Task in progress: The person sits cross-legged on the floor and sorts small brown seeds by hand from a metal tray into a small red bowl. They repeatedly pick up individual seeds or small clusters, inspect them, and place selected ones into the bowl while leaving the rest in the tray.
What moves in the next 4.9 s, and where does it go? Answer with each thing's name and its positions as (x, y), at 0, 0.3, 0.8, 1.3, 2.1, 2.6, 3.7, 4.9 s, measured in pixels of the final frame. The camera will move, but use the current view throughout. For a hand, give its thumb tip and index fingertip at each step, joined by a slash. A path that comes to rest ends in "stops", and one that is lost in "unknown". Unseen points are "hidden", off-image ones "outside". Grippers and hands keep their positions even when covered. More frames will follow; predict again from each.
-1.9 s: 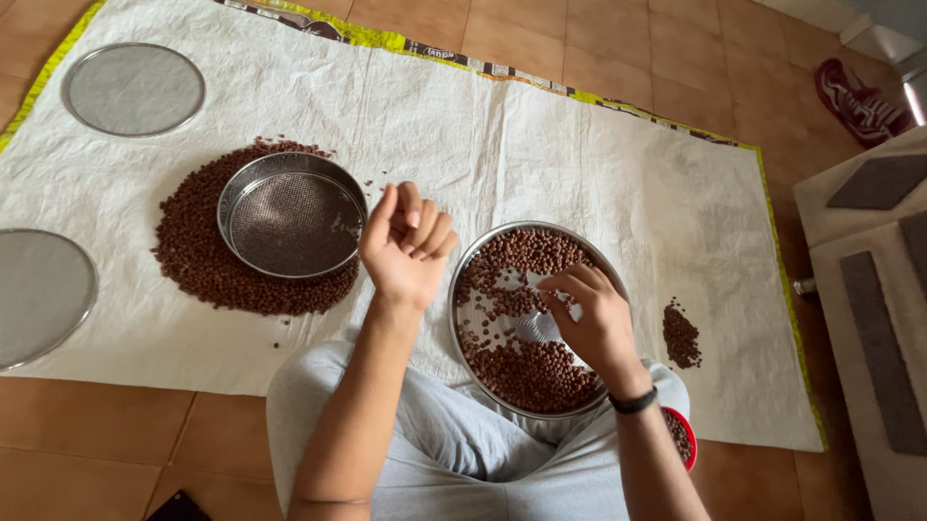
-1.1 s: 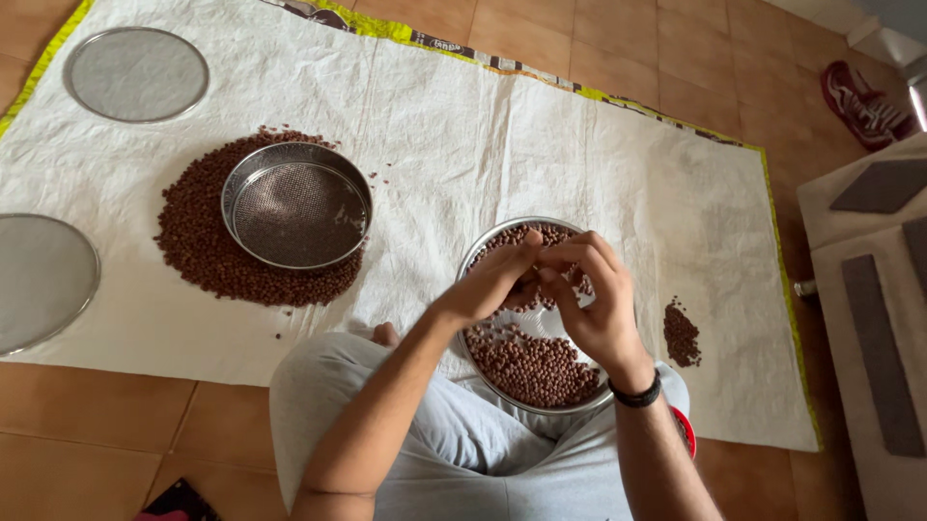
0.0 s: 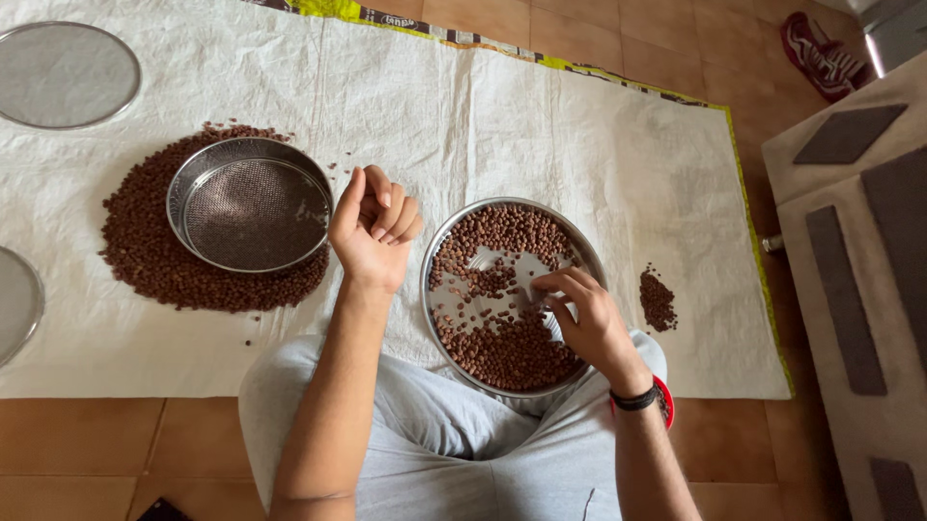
handful of small brown seeds: (371, 214) (372, 214) (376, 210) (379, 215) (380, 214) (390, 222) hidden hidden
left hand: (353, 169)/(378, 205) (353, 168)/(378, 203) (363, 169)/(385, 201) (366, 172)/(388, 203) (369, 172)/(390, 203) (372, 181)/(392, 208) (650, 459)/(630, 459) (570, 449)/(558, 463)
right hand: (549, 300)/(538, 281) (554, 298)/(542, 284) (561, 305)/(545, 293) (514, 307)/(490, 290) (465, 320)/(446, 314) (490, 316)/(475, 311) (563, 355)/(550, 364) (656, 360)/(656, 347)

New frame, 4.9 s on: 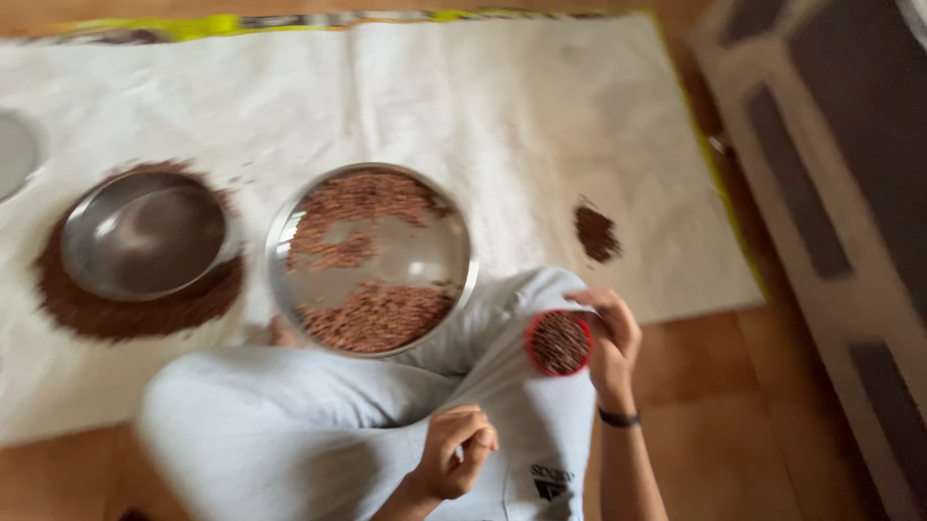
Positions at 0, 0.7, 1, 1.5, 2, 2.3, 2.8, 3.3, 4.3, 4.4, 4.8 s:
left hand: (489, 431)/(484, 447) (277, 230)/(270, 223) (296, 250)/(299, 233) (307, 246)/(313, 231) (312, 250)/(319, 236) (307, 233)/(307, 222) (263, 226)/(278, 237) (320, 253)/(321, 239) (322, 252)/(323, 236) (323, 254)/(323, 237) (320, 242)/(315, 234)
right hand: (594, 317)/(585, 305) (428, 277)/(407, 263) (334, 233)/(327, 227) (332, 231)/(329, 226) (328, 232)/(330, 222) (337, 207)/(334, 210) (328, 246)/(326, 240) (328, 254)/(321, 241) (334, 262)/(330, 255) (331, 267)/(327, 257) (342, 255)/(341, 251)

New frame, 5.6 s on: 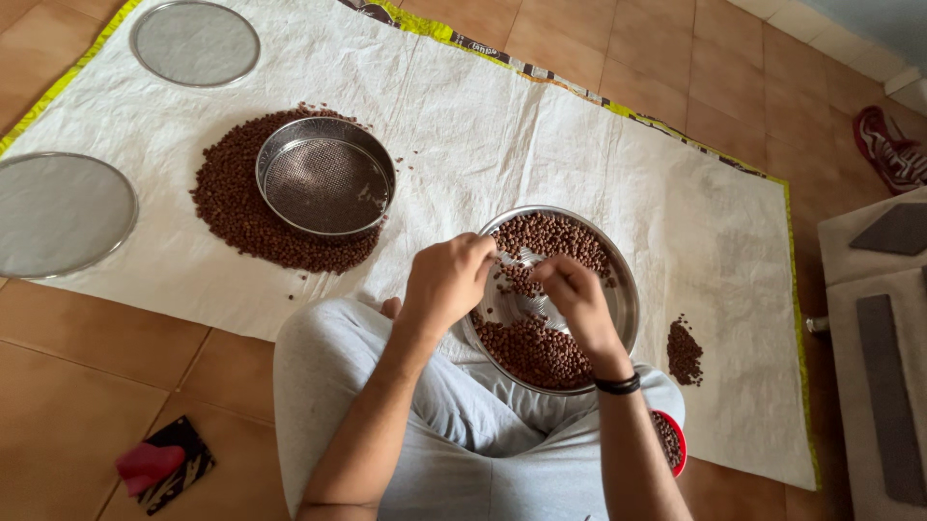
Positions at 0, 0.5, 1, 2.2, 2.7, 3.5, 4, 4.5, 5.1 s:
handful of small brown seeds: hidden hidden (453, 252) hidden hidden hidden (466, 263) (455, 258) (472, 267)
left hand: (489, 255)/(487, 254) (474, 270)/(474, 269) (490, 238)/(493, 240) (499, 278)/(515, 271) (496, 279)/(508, 269) (517, 256)/(521, 262) (470, 233)/(483, 248) (460, 227)/(474, 241) (485, 234)/(500, 258)
right hand: (546, 273)/(537, 278) (548, 287)/(548, 269) (561, 290)/(560, 279) (583, 286)/(574, 283) (548, 304)/(541, 295) (562, 296)/(560, 281) (588, 280)/(585, 281) (544, 265)/(545, 258) (561, 268)/(561, 266)

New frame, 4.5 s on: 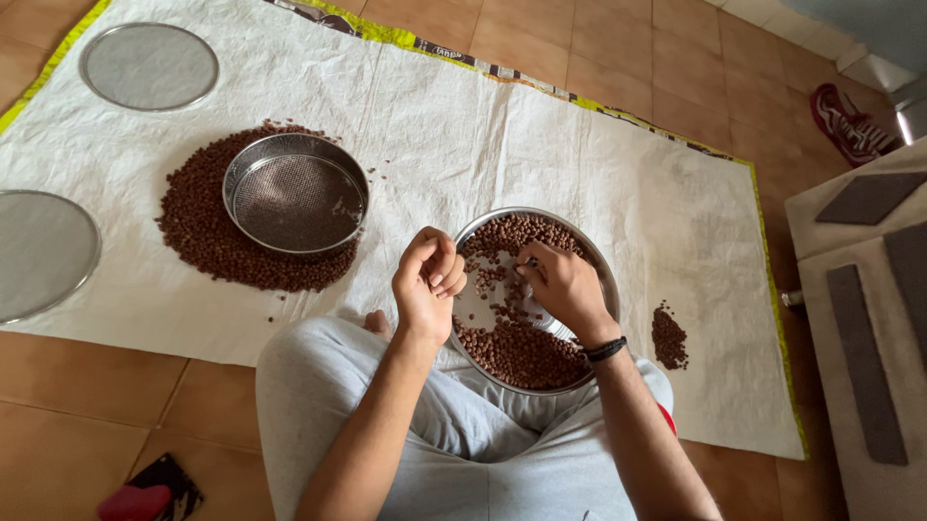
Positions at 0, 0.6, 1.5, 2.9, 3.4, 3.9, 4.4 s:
handful of small brown seeds: (429, 271) (446, 277) hidden (665, 430) hidden hidden hidden
left hand: (431, 239)/(446, 251) (456, 244)/(474, 265) (564, 418)/(572, 443) outside (654, 476)/(651, 471) (530, 276)/(536, 279) (542, 258)/(542, 266)
right hand: (523, 266)/(523, 259) (538, 268)/(538, 266) (597, 462)/(598, 444) (701, 424)/(668, 420) (697, 406)/(696, 402) (599, 298)/(590, 275) (619, 298)/(619, 287)

